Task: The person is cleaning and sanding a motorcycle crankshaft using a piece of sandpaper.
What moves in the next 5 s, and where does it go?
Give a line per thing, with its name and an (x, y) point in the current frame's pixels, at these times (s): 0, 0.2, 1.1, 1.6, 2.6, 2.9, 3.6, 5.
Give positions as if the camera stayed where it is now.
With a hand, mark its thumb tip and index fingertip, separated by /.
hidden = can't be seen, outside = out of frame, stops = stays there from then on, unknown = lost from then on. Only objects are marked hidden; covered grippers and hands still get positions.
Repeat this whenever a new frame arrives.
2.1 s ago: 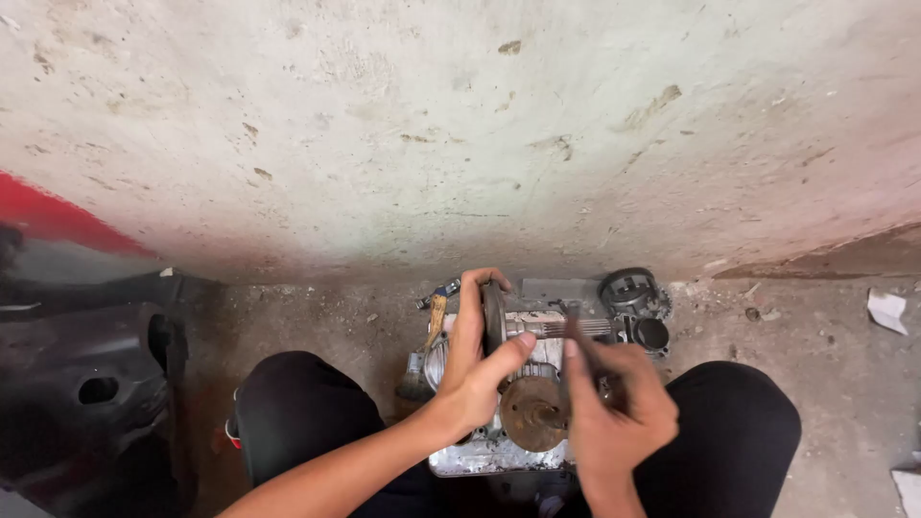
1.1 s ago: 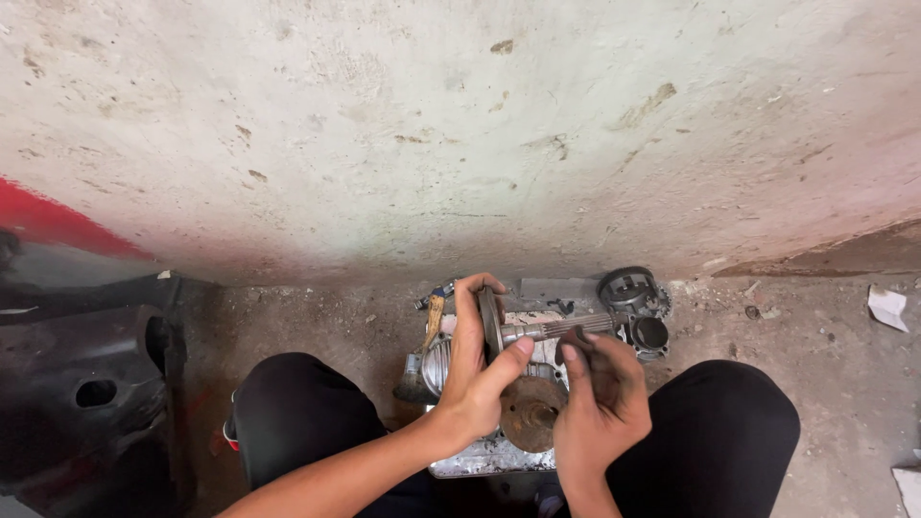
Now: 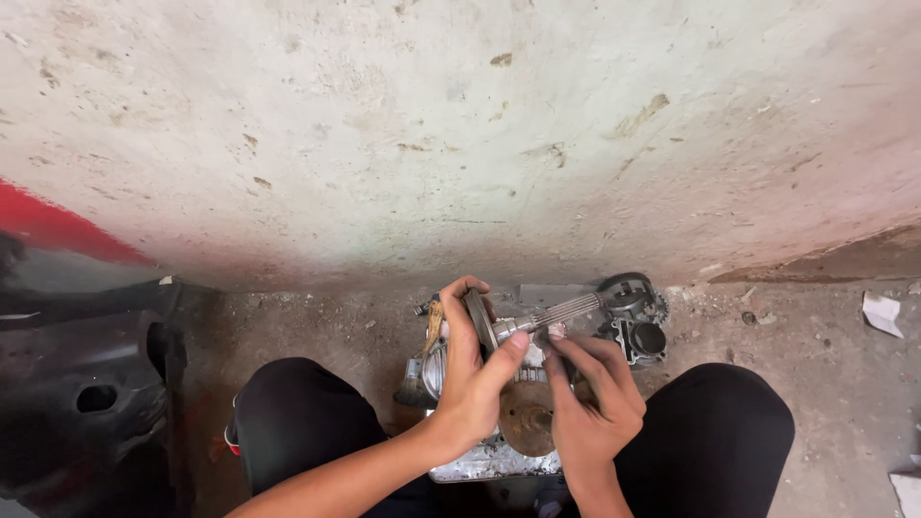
splined metal shaft with gear disc: (512, 328) (510, 325) (516, 322) (515, 324) (517, 325) (519, 326) (552, 374) (572, 403)
folded brown sandpaper: (558, 353) (572, 347) (569, 340) (568, 347) (561, 336) (564, 335) (592, 350) (587, 395)
left hand: (519, 333)/(480, 284) (499, 310)/(489, 289) (511, 311)/(495, 290) (512, 310)/(494, 287) (508, 311)/(493, 291) (510, 314)/(496, 300) (574, 435)/(518, 356) (580, 416)/(573, 379)
right hand: (550, 352)/(560, 337) (566, 351)/(577, 339) (559, 347)/(572, 322) (557, 357)/(580, 339) (554, 343)/(563, 329) (556, 337)/(564, 325) (579, 360)/(596, 341) (577, 401)/(583, 389)

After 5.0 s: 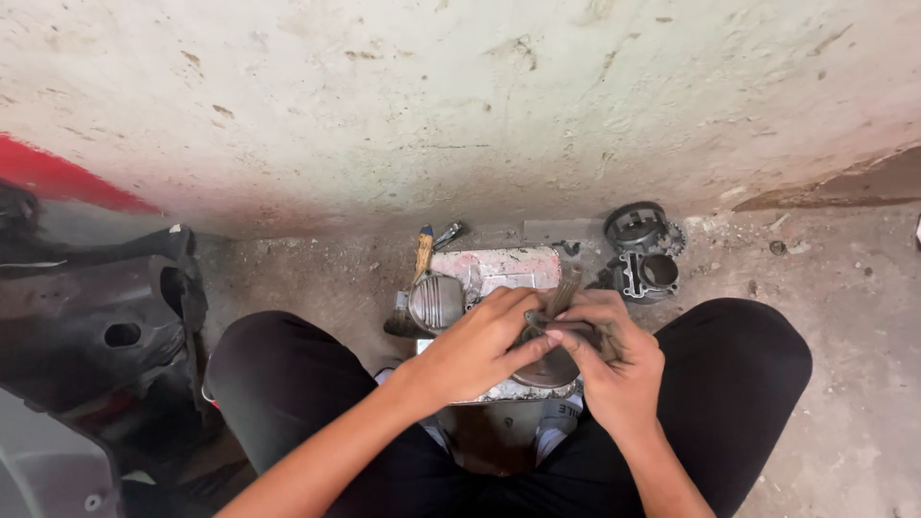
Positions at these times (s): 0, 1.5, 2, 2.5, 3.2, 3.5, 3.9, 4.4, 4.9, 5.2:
splined metal shaft with gear disc: (550, 334) (541, 326) (535, 330) (534, 328) (530, 327) (525, 328) stops
folded brown sandpaper: (567, 325) (552, 309) (551, 305) (542, 310) (528, 310) (523, 311) (530, 299) (516, 311) stops
left hand: (556, 346)/(554, 309) (542, 327)/(536, 299) (536, 325)/(535, 306) (534, 321)/(538, 308) (522, 320)/(533, 304) (522, 319)/(530, 307) (515, 315)/(526, 304) (522, 318)/(522, 305) stops
right hand: (558, 332)/(562, 319) (567, 308)/(565, 294) (563, 306)/(562, 291) (558, 306)/(556, 295) (538, 311)/(536, 298) (534, 311)/(527, 299) (546, 296)/(539, 286) (538, 309)/(527, 298) (532, 313)/(525, 300) (530, 313)/(521, 300)

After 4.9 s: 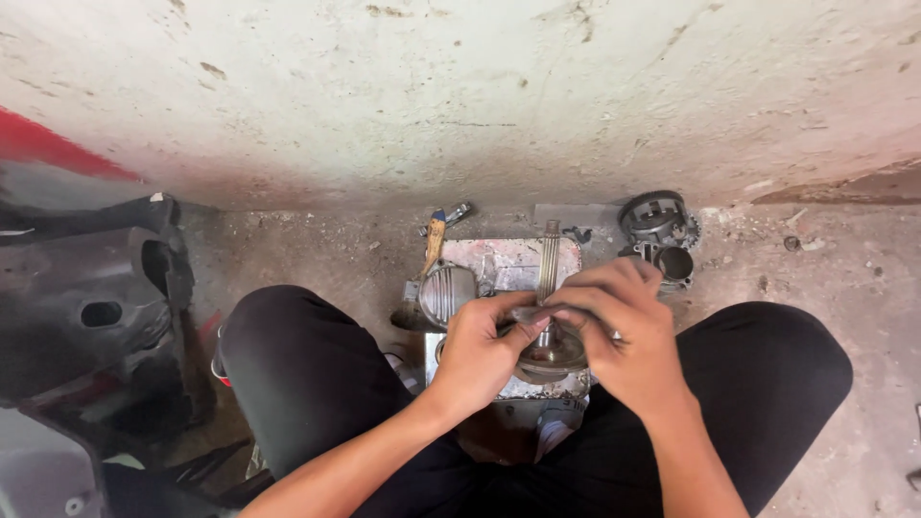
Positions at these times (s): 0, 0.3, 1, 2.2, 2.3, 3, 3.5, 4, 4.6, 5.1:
folded brown sandpaper: (541, 312) (537, 312) (592, 268) (610, 283) (618, 283) (586, 299) (566, 305) (563, 312) (566, 314) (558, 319)
right hand: (561, 313)/(556, 301) (559, 314)/(552, 301) (596, 286)/(606, 267) (617, 296)/(641, 272) (618, 296)/(642, 270) (586, 320)/(600, 306) (566, 323)/(562, 301) (574, 326)/(558, 304) (582, 322)/(566, 303) (567, 331)/(557, 312)

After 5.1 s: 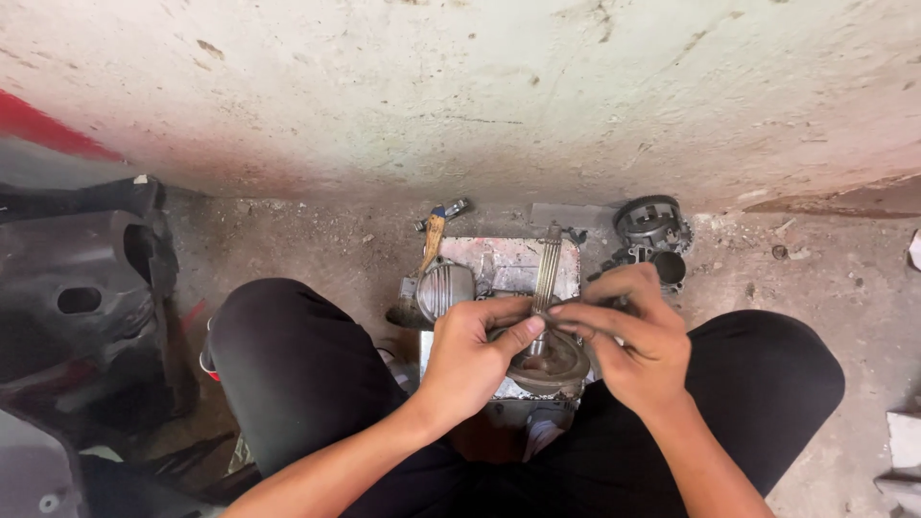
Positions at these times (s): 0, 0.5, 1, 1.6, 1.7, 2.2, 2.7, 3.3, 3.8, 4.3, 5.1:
right hand: (569, 328)/(562, 308) (577, 318)/(573, 294) (570, 326)/(562, 308) (572, 324)/(562, 311) (580, 319)/(568, 303) (575, 321)/(559, 305) (590, 319)/(566, 304) (587, 324)/(561, 309) (589, 316)/(574, 298) (573, 324)/(559, 309) (592, 322)/(561, 300)

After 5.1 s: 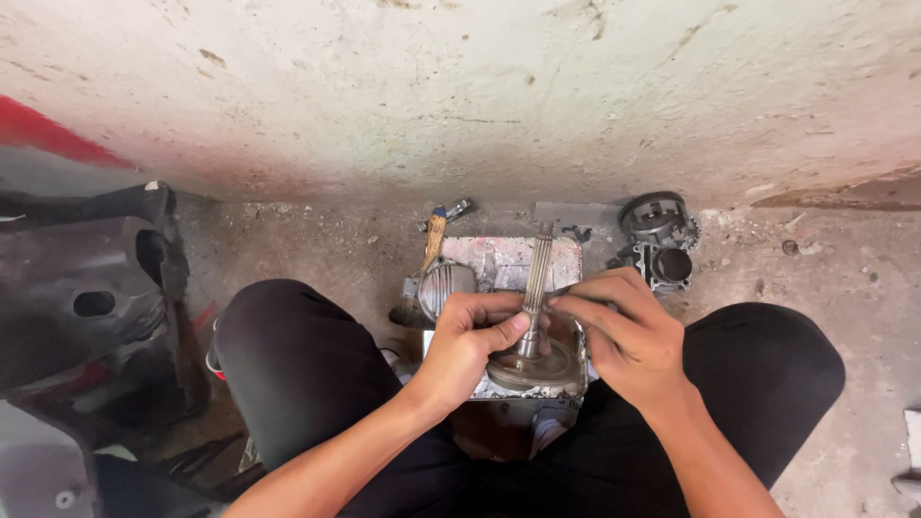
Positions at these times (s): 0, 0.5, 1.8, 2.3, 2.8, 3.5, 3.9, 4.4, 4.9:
splined metal shaft with gear disc: (530, 334) (531, 336) (531, 339) (529, 336) (530, 332) (526, 324) (541, 308) (577, 291) (606, 264)
folded brown sandpaper: (557, 304) (553, 319) (563, 309) (569, 304) (560, 301) (546, 291) (559, 271) (592, 254) (616, 229)
left hand: (526, 319)/(545, 322) (524, 320)/(538, 313) (527, 325)/(545, 324) (525, 319)/(541, 311) (528, 318)/(541, 274) (522, 306)/(537, 281) (537, 289)/(538, 260) (577, 272)/(569, 243) (596, 247)/(589, 223)
right hand: (591, 322)/(559, 300) (573, 329)/(553, 313) (576, 315)/(563, 303) (570, 317)/(578, 296) (569, 320)/(573, 304) (575, 311)/(597, 279) (551, 390)/(545, 291) (541, 351)/(589, 252) (588, 319)/(621, 248)

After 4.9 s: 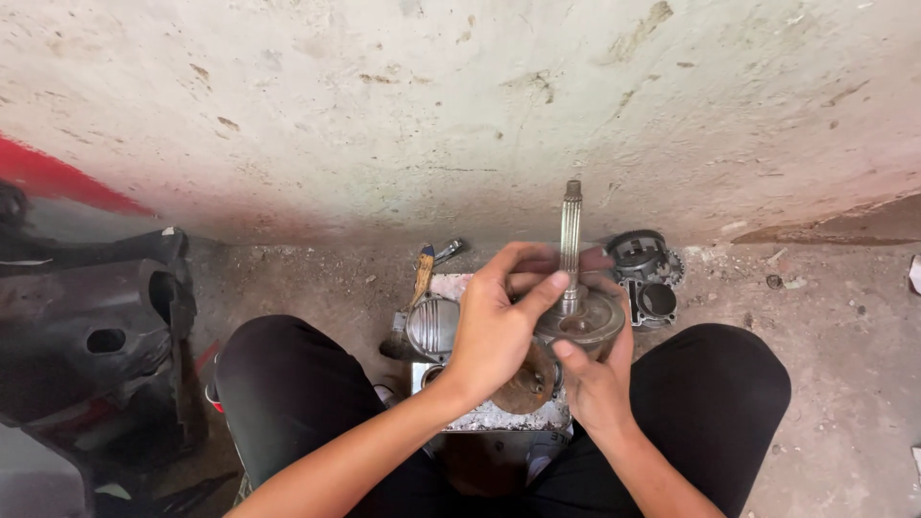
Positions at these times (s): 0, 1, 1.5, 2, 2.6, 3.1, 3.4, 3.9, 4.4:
splined metal shaft with gear disc: (573, 294) (574, 318) (597, 305) (587, 304) (577, 304) (582, 311) (580, 311) (576, 320) (581, 322)
folded brown sandpaper: (578, 262) (544, 290) (502, 278) (507, 298) (529, 320) (519, 328) (528, 331) (532, 321) (527, 331)
left hand: (561, 278)/(556, 257) (508, 316)/(528, 285) (507, 284)/(485, 242) (519, 303)/(510, 278) (546, 319)/(527, 302) (531, 327)/(510, 310) (540, 328)/(526, 312) (541, 320)/(526, 308) (541, 327)/(524, 314)
right hand: (558, 345)/(590, 279) (612, 307)/(570, 256) (622, 301)/(613, 222) (597, 306)/(614, 243) (565, 312)/(602, 251) (576, 323)/(611, 254) (565, 324)/(607, 258) (551, 336)/(613, 278) (557, 344)/(622, 288)

